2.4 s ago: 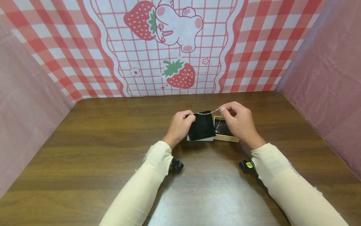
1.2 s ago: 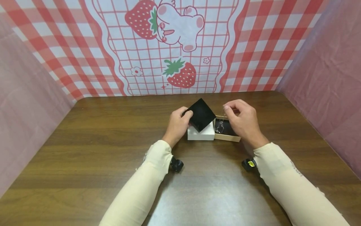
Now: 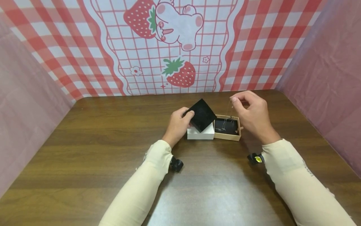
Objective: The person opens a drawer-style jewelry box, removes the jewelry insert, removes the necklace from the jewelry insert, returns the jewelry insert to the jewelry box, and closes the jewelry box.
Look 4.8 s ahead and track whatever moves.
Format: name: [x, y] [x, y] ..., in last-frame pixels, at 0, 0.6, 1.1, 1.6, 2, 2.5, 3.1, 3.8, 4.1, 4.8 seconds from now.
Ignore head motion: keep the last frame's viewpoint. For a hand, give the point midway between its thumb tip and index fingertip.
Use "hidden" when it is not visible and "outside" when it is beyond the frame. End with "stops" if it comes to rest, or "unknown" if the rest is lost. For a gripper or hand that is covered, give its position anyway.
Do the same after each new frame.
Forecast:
silver chain necklace: [228, 120] [233, 115] [238, 112] [244, 108] [249, 106] [254, 104] [256, 105] [257, 110] [256, 112] [254, 117]
right hand: [235, 99] [243, 94] [247, 92] [254, 87] [261, 84] [265, 81] [268, 84] [270, 91] [270, 93] [265, 97]

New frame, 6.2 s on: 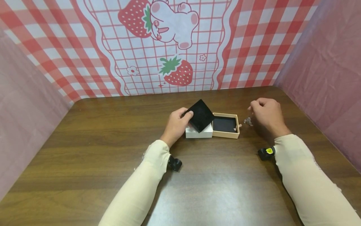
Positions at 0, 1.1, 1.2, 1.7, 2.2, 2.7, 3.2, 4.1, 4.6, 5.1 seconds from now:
black square jewelry insert: [200, 116] [200, 116] [200, 116] [200, 116] [200, 115] [202, 114] [204, 112] [207, 111] [210, 109] [216, 112]
left hand: [196, 113] [196, 113] [196, 113] [196, 113] [197, 113] [199, 114] [201, 114] [205, 114] [207, 113] [213, 114]
right hand: [255, 106] [255, 113] [255, 113] [250, 112] [247, 114] [244, 116] [243, 117] stops

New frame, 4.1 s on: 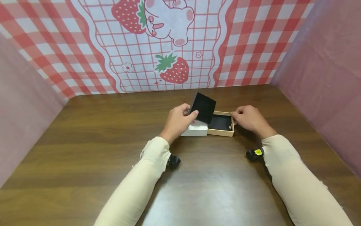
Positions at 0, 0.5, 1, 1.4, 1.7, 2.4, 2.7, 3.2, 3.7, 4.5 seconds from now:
black square jewelry insert: [202, 109] [205, 107] [211, 110] [214, 109] [216, 112] [220, 114] [220, 115] [220, 115] stops
left hand: [200, 112] [202, 111] [208, 112] [211, 111] [213, 112] [215, 115] [214, 114] [213, 108] [210, 116] [211, 116]

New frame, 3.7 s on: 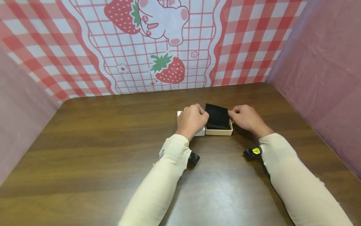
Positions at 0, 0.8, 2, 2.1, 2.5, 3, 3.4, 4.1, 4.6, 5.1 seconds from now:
left hand: [207, 116] [208, 115] [208, 119] [209, 118] [212, 114] [211, 117] [211, 119] [208, 110] [203, 109] [192, 110]

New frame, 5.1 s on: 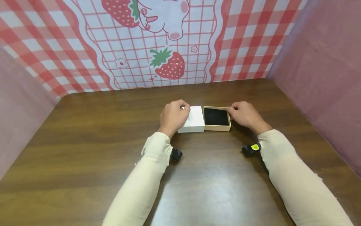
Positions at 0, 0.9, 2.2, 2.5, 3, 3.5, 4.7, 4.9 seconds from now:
left hand: [192, 106] [183, 112] [186, 112] [186, 112] [188, 114] [190, 116] stops

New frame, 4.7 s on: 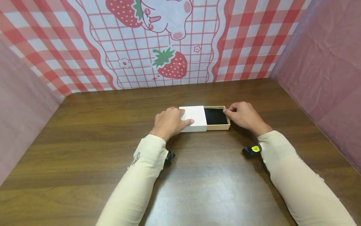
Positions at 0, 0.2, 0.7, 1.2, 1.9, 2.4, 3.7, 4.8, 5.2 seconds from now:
right hand: [228, 113] [228, 113] [228, 114] [228, 114] [227, 114] [226, 114] [225, 115] [222, 116] [221, 117]

